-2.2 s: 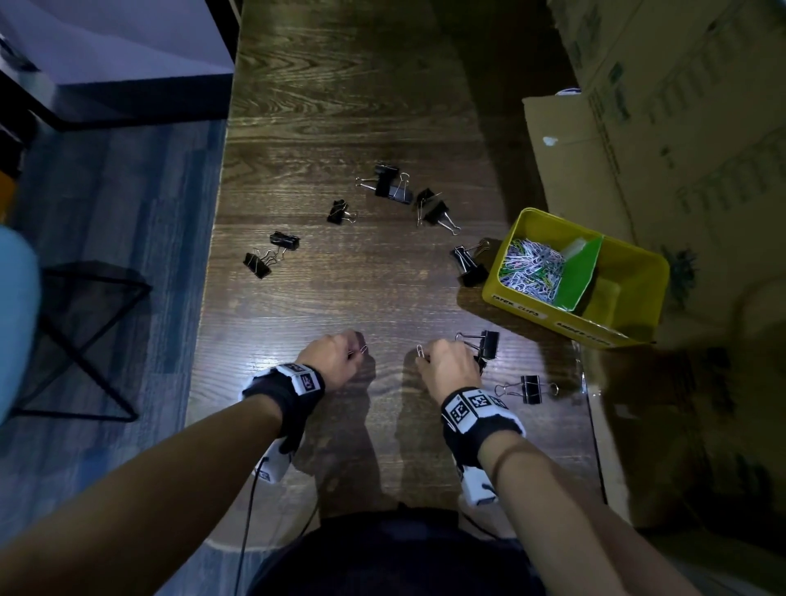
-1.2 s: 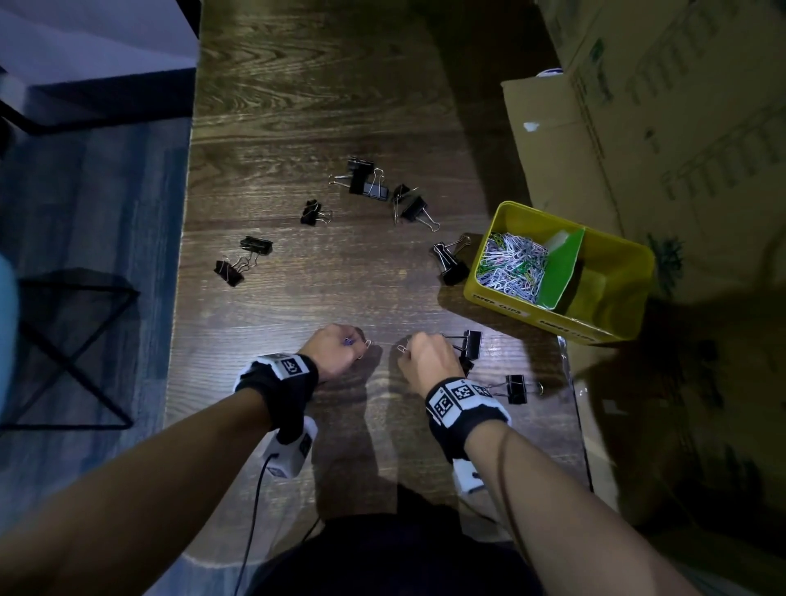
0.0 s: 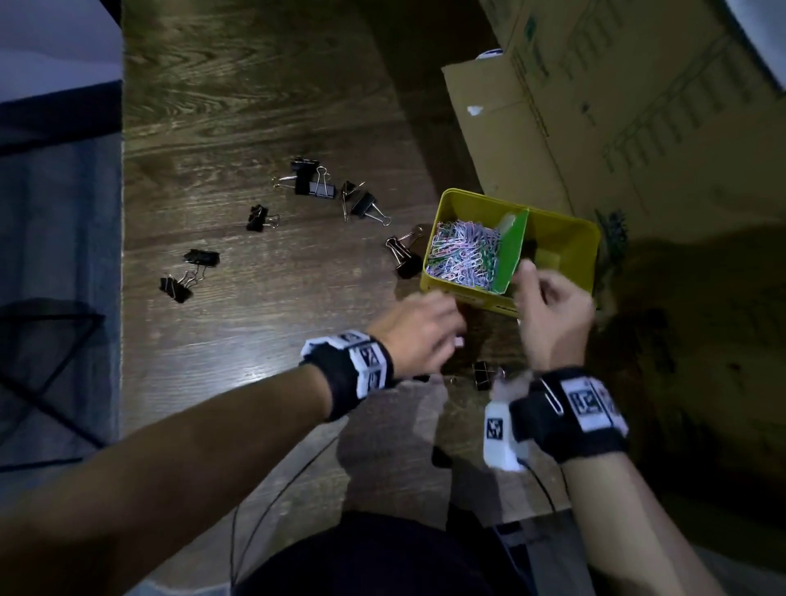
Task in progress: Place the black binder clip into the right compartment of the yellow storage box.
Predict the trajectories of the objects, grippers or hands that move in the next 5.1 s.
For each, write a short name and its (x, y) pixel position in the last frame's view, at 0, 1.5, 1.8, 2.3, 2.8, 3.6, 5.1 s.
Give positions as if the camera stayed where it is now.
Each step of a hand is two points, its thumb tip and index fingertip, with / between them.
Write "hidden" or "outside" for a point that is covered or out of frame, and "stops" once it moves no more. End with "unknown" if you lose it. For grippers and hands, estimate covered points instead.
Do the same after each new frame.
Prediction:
black binder clip: (322, 189) (328, 190) (356, 197) hidden hidden hidden hidden
black binder clip: (362, 204) (362, 204) (386, 212) hidden hidden hidden hidden
black binder clip: (483, 375) (354, 338) (352, 339) (355, 346) (366, 395) stops
bunch of black binder clips: hidden hidden hidden hidden hidden (399, 322) (559, 262)
left hand: (451, 335)/(458, 327) (316, 195)/(297, 144) (358, 224)/(379, 177) (369, 306)/(386, 269) (324, 312)/(332, 284) (282, 322)/(287, 309) (545, 253)/(547, 248)
right hand: (527, 261)/(511, 284) (339, 288)/(382, 234) (347, 289)/(389, 238) (353, 315)/(380, 273) (371, 264)/(383, 227) (375, 323)/(389, 299) (566, 235)/(546, 230)

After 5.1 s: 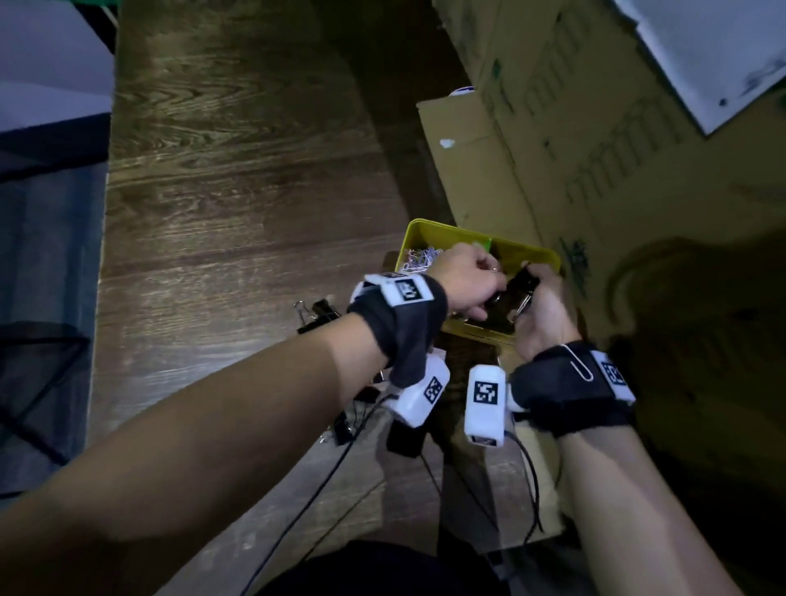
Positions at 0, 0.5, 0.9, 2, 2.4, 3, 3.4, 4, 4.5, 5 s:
bunch of black binder clips: (521, 290) (504, 294) (492, 296) (492, 296) (492, 296) hidden hidden hidden hidden hidden
bunch of black binder clips: hidden hidden (377, 368) (359, 403) (376, 359) (319, 325) (311, 320) (544, 288) hidden hidden
bunch of black binder clips: hidden hidden hidden (273, 313) (266, 332) (256, 359) (247, 331) hidden hidden hidden
left hand: (504, 282)/(506, 277) (499, 279)/(509, 261) (344, 308)/(336, 271) (272, 330)/(278, 303) (335, 382)/(311, 357) (259, 345)/(249, 339) (247, 306)/(271, 293) (531, 281)/(529, 270) (513, 274)/(514, 257) (283, 420)/(313, 360)
right hand: (525, 264)/(506, 260) (513, 272)/(515, 258) (372, 393)/(355, 342) (351, 423)/(355, 384) (367, 366)/(368, 362) (312, 320)/(316, 306) (305, 307)/(309, 311) (517, 280)/(509, 276) (515, 271)/(527, 247) (339, 474)/(315, 396)

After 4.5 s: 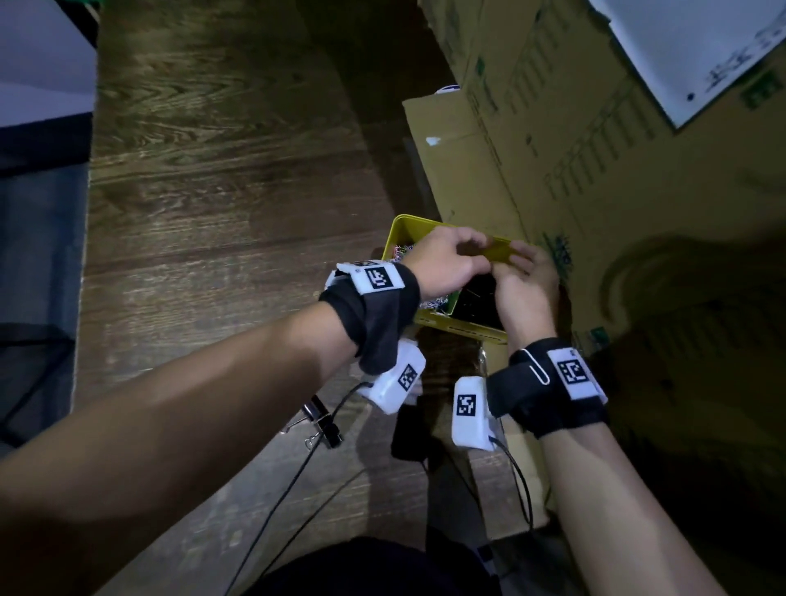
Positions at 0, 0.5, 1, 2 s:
black binder clip: (324, 423) (325, 424) (314, 416) (497, 265)
bunch of black binder clips: hidden (270, 389) (279, 403) (434, 293)
left hand: (493, 267)/(494, 251) (267, 417)/(298, 357) (288, 430)/(293, 392) (450, 275)/(456, 265)
right hand: (496, 265)/(508, 241) (324, 470)/(299, 392) (323, 430)/(304, 396) (478, 272)/(507, 260)

